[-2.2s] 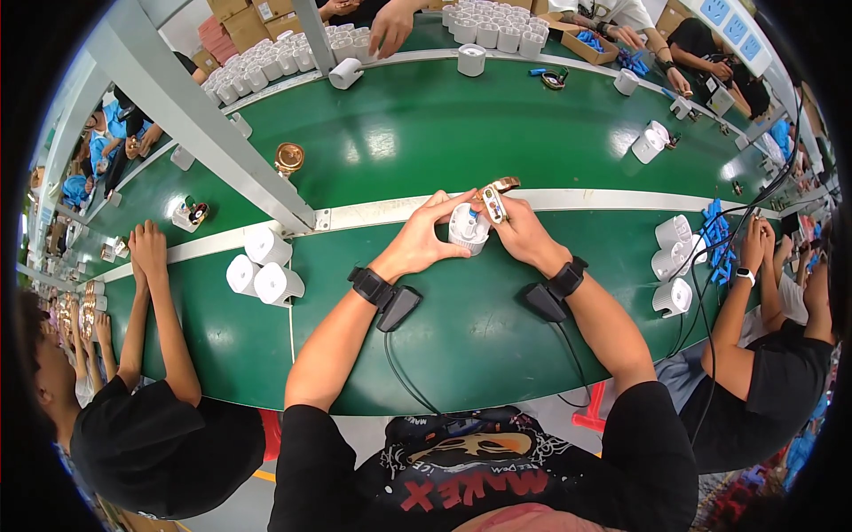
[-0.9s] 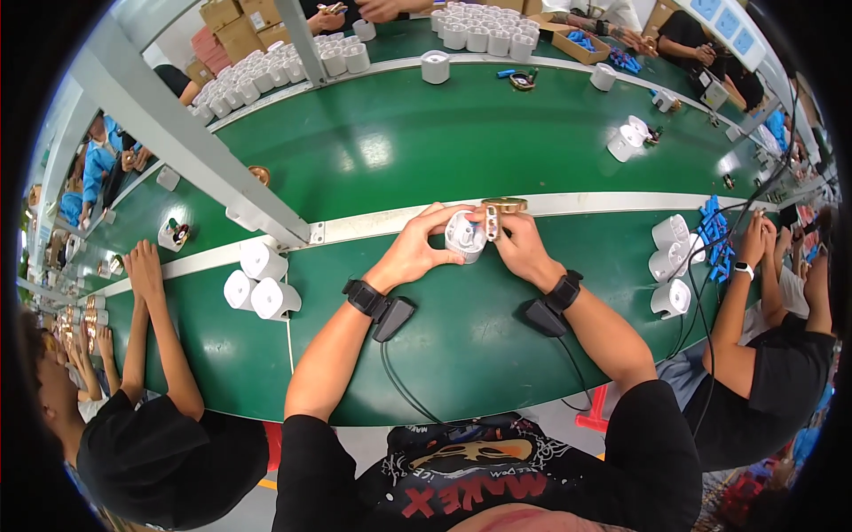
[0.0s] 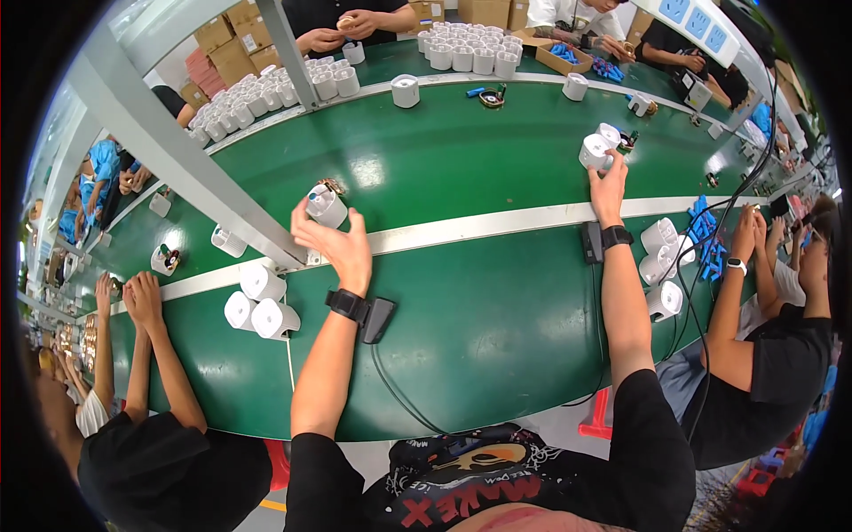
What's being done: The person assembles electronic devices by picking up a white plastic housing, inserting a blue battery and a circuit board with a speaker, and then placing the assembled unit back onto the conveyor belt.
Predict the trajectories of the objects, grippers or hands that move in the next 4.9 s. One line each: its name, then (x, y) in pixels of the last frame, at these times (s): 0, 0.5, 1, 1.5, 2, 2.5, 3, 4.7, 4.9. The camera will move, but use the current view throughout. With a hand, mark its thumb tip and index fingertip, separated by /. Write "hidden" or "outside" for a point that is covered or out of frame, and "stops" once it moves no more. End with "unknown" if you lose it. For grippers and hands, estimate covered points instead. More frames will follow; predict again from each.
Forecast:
white plastic housing: (326, 206) (295, 211) stops
gold speaker and circuit assembly with blue battery: (332, 188) (301, 191) stops
white plastic housing: (595, 152) (562, 168) (439, 235) (451, 238) (443, 247) (437, 255) (444, 249) (455, 248) (458, 257)
gold speaker and circuit assembly with blue battery: (627, 141) (627, 141) (627, 141) (627, 141) (599, 147) (517, 209) (526, 207) (509, 223) (498, 230)
left hand: (350, 214)/(304, 199) (408, 224)/(378, 193) (452, 255)/(430, 208) (460, 269)/(450, 220) (455, 254)/(451, 228) (458, 259)/(456, 229) (461, 274)/(457, 212) (462, 275)/(462, 219) (465, 282)/(468, 226)
right hand: (594, 168)/(610, 153) (555, 181)/(567, 180) (489, 233)/(489, 225) (605, 163)/(613, 151) (601, 161)/(608, 165) (600, 188)/(594, 185) (585, 190)/(567, 189) (532, 215)/(523, 219) (503, 239)/(495, 227)

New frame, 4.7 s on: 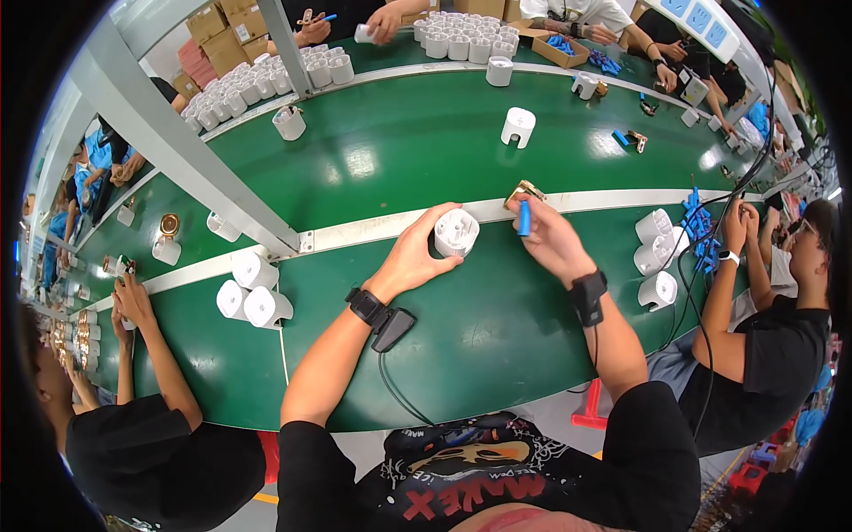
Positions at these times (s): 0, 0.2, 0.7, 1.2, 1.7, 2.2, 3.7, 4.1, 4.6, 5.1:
white plastic housing: (455, 233) (458, 241) (463, 252) (461, 252) (449, 235) (336, 184) (343, 194) stops
gold speaker and circuit assembly with blue battery: (527, 198) (524, 206) (525, 216) (494, 221) (486, 223) (335, 159) (313, 196) stops
white plastic housing: (518, 126) (518, 126) (518, 126) (518, 126) (518, 126) (518, 126) (480, 185) (483, 212) (485, 214) (479, 221)
gold speaker and circuit assembly with blue battery: (635, 140) (635, 140) (635, 140) (635, 140) (635, 140) (602, 137) (569, 183) (544, 185) (526, 183) (542, 178)
left hand: (457, 263)/(457, 206) (460, 269)/(463, 213) (471, 284)/(478, 227) (470, 282)/(474, 224) (462, 263)/(457, 211) (362, 198)/(320, 173) (450, 199)/(430, 168) (472, 238)/(465, 194) (474, 242)/(467, 197) (474, 245)/(461, 200)
right hand: (527, 203)/(519, 206) (500, 225)/(491, 213) (501, 236)/(497, 220) (486, 245)/(476, 228) (480, 251)/(473, 236) (582, 145)/(593, 139) (534, 188)/(537, 181) (496, 211)/(497, 194) (494, 216)/(494, 200) (520, 195)/(526, 190)

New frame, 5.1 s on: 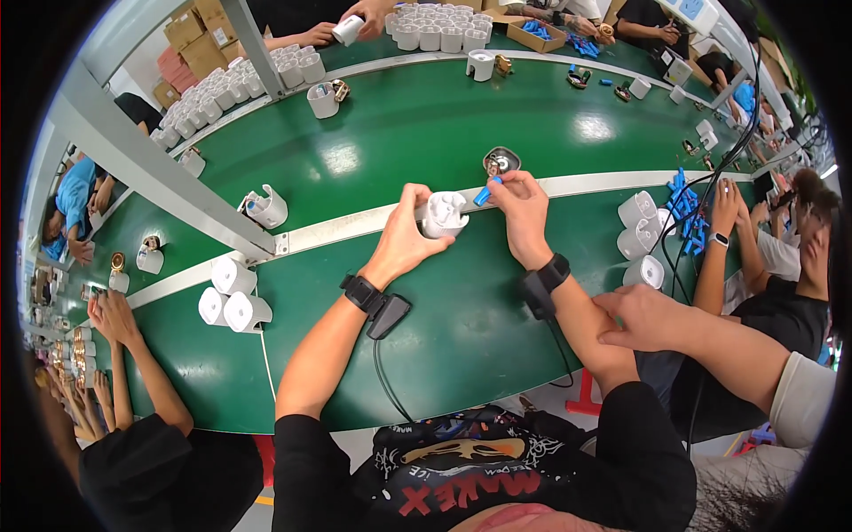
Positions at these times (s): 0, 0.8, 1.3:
white plastic housing: (443, 214) (452, 230) (451, 233)
gold speaker and circuit assembly with blue battery: (499, 166) (458, 177) (437, 190)
left hand: (447, 237)/(431, 191) (451, 255)/(449, 203) (450, 254)/(446, 199)
right hand: (491, 183)/(497, 177) (467, 212)/(474, 208) (473, 207)/(466, 205)

